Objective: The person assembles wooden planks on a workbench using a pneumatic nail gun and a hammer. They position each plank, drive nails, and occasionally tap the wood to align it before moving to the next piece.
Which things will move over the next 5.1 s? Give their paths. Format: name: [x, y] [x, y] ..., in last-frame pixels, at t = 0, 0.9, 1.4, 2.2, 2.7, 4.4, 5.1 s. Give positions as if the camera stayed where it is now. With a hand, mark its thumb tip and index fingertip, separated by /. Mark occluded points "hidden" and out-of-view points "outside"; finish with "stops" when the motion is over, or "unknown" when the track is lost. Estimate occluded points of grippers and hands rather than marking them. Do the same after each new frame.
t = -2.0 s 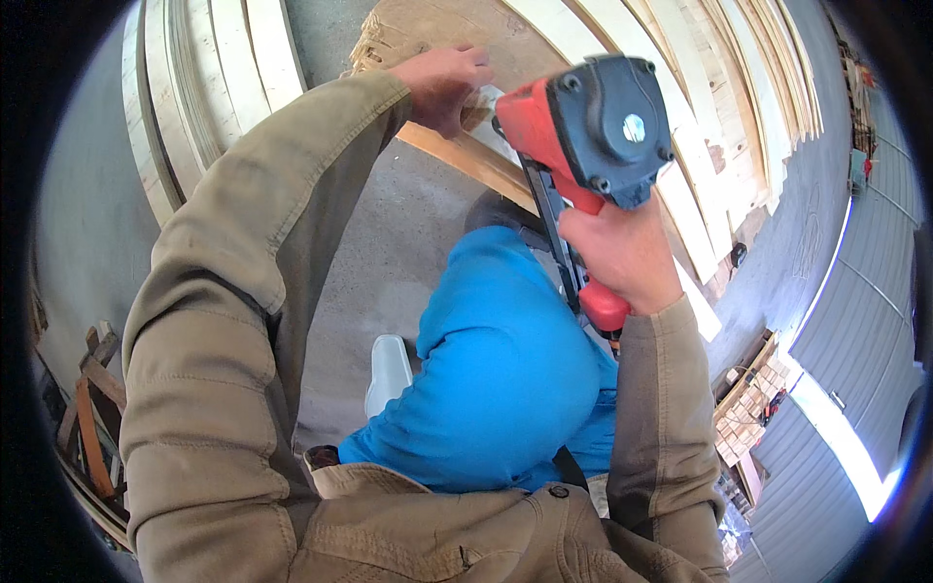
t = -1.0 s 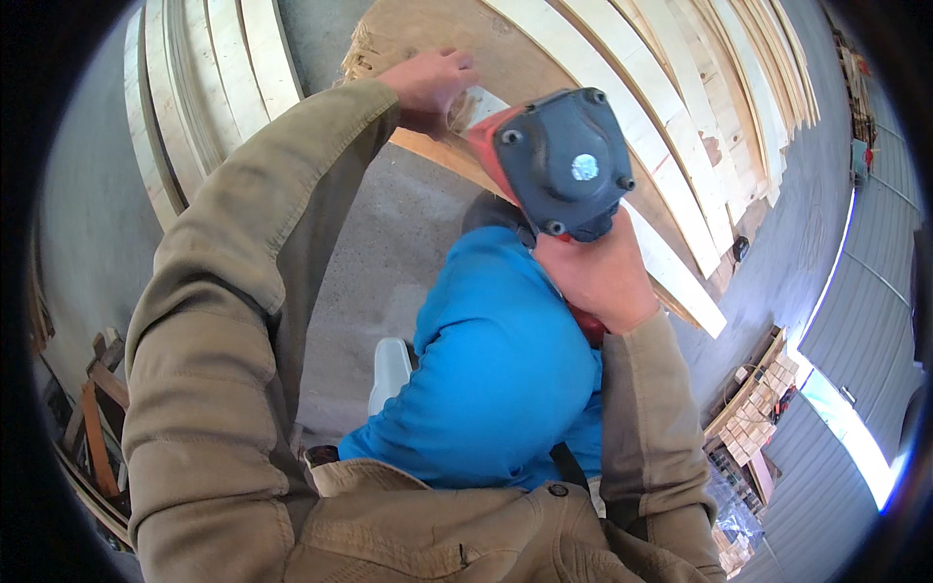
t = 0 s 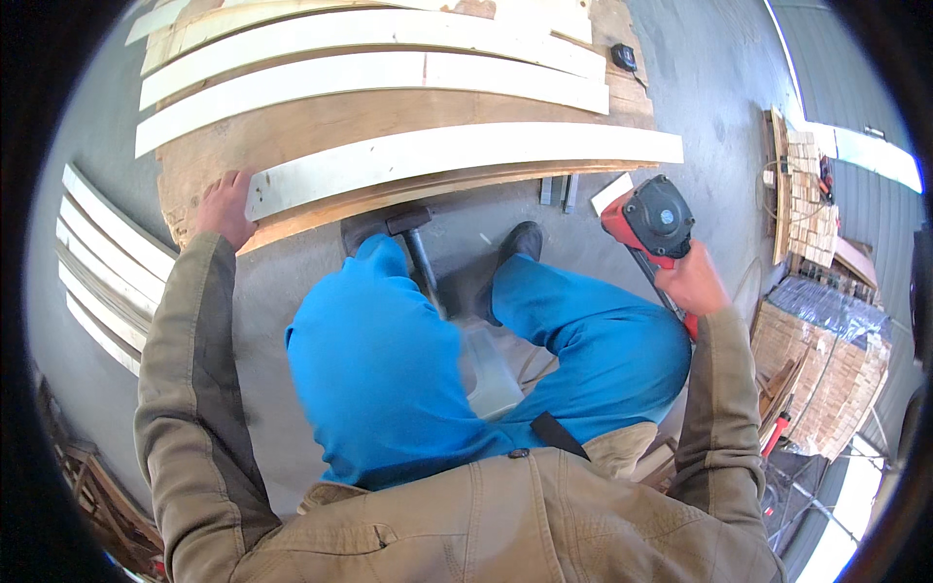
red and black pneumatic nail gun: [649, 226] [629, 232] [629, 231] [629, 230] [627, 228] [567, 203] [546, 189]
stack of long pale wooden planks: [452, 149] [436, 130] [448, 134] [448, 154] [445, 133] [412, 156] [410, 157]
left hand: [243, 223]/[250, 170] [232, 206]/[251, 161] [317, 185]/[309, 140] [295, 193]/[285, 166] [305, 187]/[300, 133] [244, 209]/[245, 169] [241, 207]/[248, 170]
right hand: [666, 269]/[665, 256] [646, 270]/[647, 259] [647, 269]/[645, 255] [645, 269]/[642, 257] [645, 267]/[645, 254] [586, 235]/[572, 193] [562, 220]/[549, 175]

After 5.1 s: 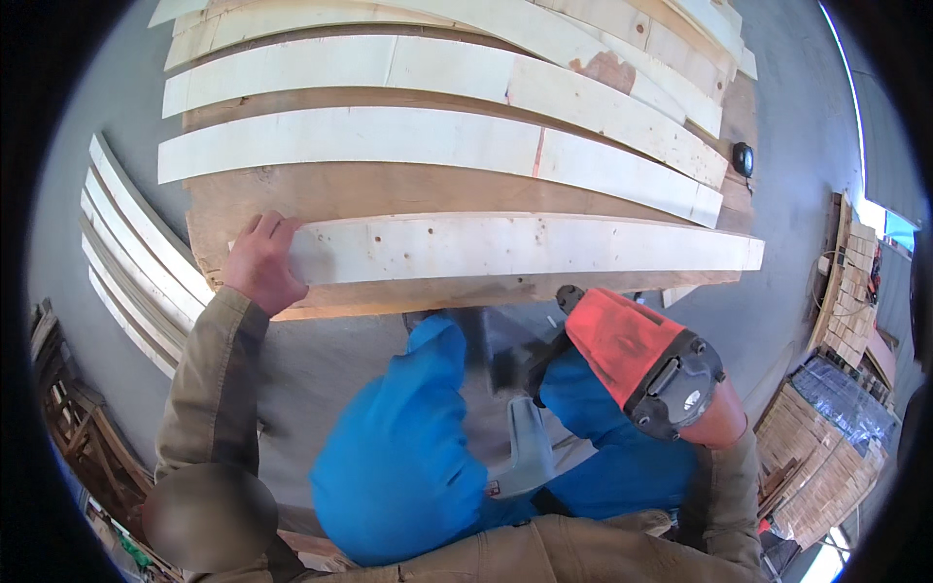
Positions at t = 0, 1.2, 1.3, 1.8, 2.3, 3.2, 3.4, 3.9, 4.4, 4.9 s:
red and black pneumatic nail gun: [641, 361] [522, 265] [521, 260] [537, 293] [554, 303] [517, 337] [529, 325] [559, 306] [559, 301] [525, 292]
stack of long pale wooden planks: [496, 245] [439, 229] [441, 232] [443, 230] [448, 228] [455, 228] [451, 229] [444, 228] [443, 228] [425, 225]
left hand: [289, 271]/[298, 226] [304, 261]/[303, 227] [305, 261]/[303, 226] [306, 257]/[305, 223] [308, 259]/[306, 221] [302, 262]/[301, 225] [305, 263]/[303, 226] [310, 258]/[307, 218] stops
right hand: [647, 401]/[649, 347] [531, 333]/[522, 310] [533, 329]/[523, 305] [538, 358]/[538, 331] [538, 370]/[558, 312] [517, 390]/[513, 349] [529, 385]/[534, 337] [557, 365]/[559, 341] [550, 364]/[559, 324] [520, 359]/[530, 316]

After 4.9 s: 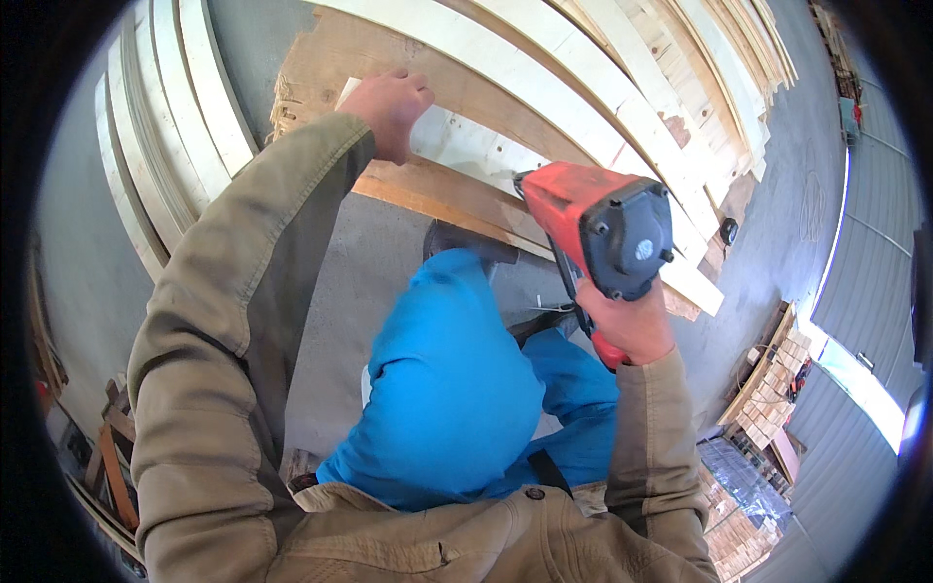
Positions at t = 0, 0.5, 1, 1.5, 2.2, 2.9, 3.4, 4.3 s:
red and black pneumatic nail gun: [601, 236] [544, 174] [551, 169] [525, 142] [472, 112] [425, 97] [447, 121] [671, 229]
stack of long pale wooden planks: [518, 165] [451, 135] [459, 142] [450, 131] [443, 137] [439, 133] [432, 132] [521, 157]
left hand: [396, 144]/[416, 109] [360, 130]/[384, 94] [350, 128]/[372, 94] [359, 117]/[372, 93] [359, 114]/[391, 90] [361, 132]/[389, 98] [362, 126]/[386, 86] [356, 136]/[380, 84]
right hand: [578, 287]/[594, 257] [532, 228]/[530, 218] [537, 228]/[534, 215] [511, 207]/[511, 193] [470, 177]/[470, 164] [434, 166]/[428, 148] [442, 191]/[439, 177] [645, 282]/[652, 245]

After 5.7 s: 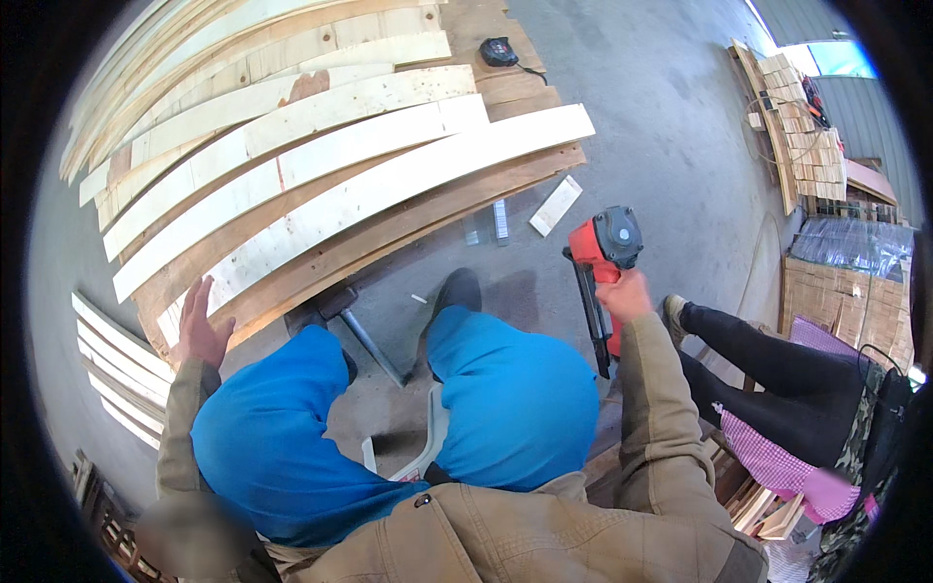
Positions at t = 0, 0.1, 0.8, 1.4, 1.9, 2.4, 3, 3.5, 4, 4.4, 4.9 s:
red and black pneumatic nail gun: [602, 255] [610, 242] [518, 128] [510, 116] [544, 135] [544, 140] [561, 140] [601, 243] [596, 243] [571, 255] [549, 267]
left hand: [225, 323]/[207, 280] [234, 317]/[222, 277] [248, 322]/[238, 279] [245, 320]/[238, 279] [244, 321]/[238, 278] [244, 322]/[238, 278] [243, 323]/[238, 278] [242, 322]/[237, 279] [241, 326]/[234, 283] [241, 326]/[231, 283] [249, 304]/[224, 250]
right hand: [601, 288]/[602, 274] [607, 280]/[604, 261] [531, 178]/[525, 159] [532, 168]/[528, 153] [559, 187]/[550, 166] [557, 192]/[548, 174] [567, 192]/[560, 174] [597, 275]/[599, 263] [593, 273]/[607, 254] [567, 283]/[589, 264] [543, 292]/[566, 269]

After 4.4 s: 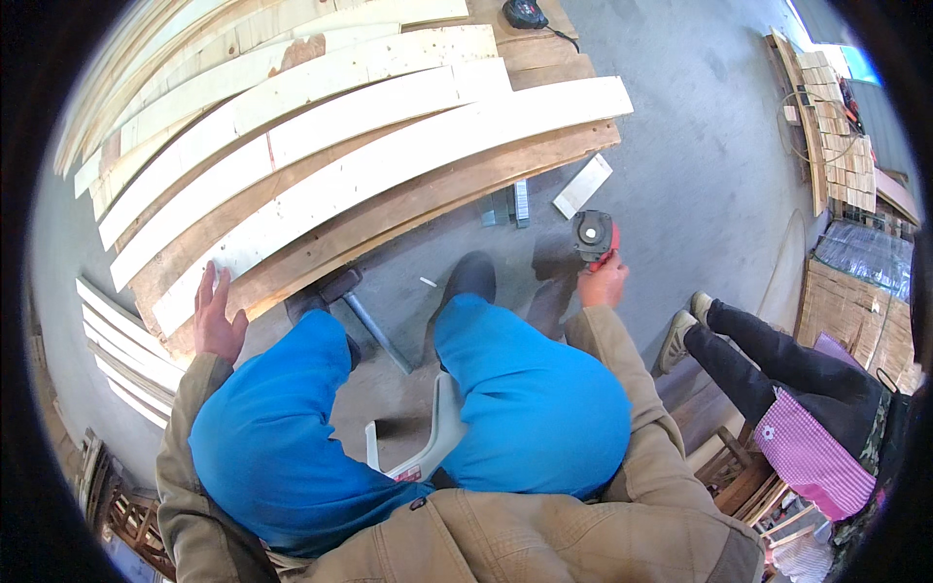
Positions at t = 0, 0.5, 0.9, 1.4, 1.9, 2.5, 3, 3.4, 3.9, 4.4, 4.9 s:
red and black pneumatic nail gun: [595, 240] [570, 251] [567, 253] [553, 254] stops
stack of long pale wooden planks: [376, 162] [376, 162] [382, 167] [379, 189] [380, 207] [379, 238] [374, 240] [393, 200] [410, 180] stops
steel hammer with grey handle: [360, 312] [360, 312] [360, 312] [360, 312] [360, 312] [373, 321] [367, 302] [373, 317] [293, 311] [287, 242] [292, 241]
left hand: [237, 313]/[225, 269] [244, 291]/[215, 236] [243, 271]/[232, 230] [247, 264]/[226, 233] [260, 286]/[237, 257] [220, 313]/[193, 280] [219, 316]/[202, 297] [227, 296]/[208, 280] [259, 272]/[237, 259] stops
right hand: [589, 271]/[614, 252] [562, 278]/[589, 255] [572, 265]/[589, 251] [535, 240]/[528, 211] [448, 283]/[444, 260] [375, 317]/[392, 300] [378, 317]/[391, 305] [398, 340]/[407, 331] [359, 331]/[387, 308] [344, 253]/[368, 268] [341, 254]/[371, 278]

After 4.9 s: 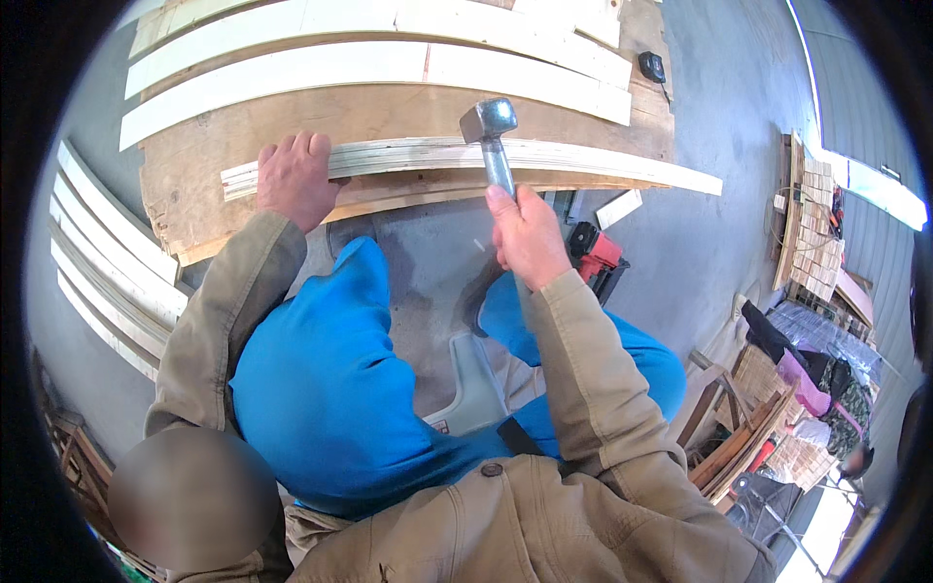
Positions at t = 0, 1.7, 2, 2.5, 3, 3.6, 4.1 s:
stack of long pale wooden planks: [466, 153] [450, 153] [413, 151] [392, 159] [409, 154] [352, 161] [381, 154]
steel hammer with grey handle: [496, 157] [411, 172] [407, 171] [262, 136] [263, 170] [197, 169] [244, 182]
left hand: [340, 176]/[321, 154] [337, 184]/[319, 132] [264, 189]/[247, 154] [268, 192]/[247, 176] stops
right hand: [490, 190]/[498, 222] [420, 200]/[442, 219] [418, 199]/[437, 219] [331, 196]/[351, 202] [314, 199]/[349, 212] [270, 199]/[303, 198] [295, 199]/[338, 209]

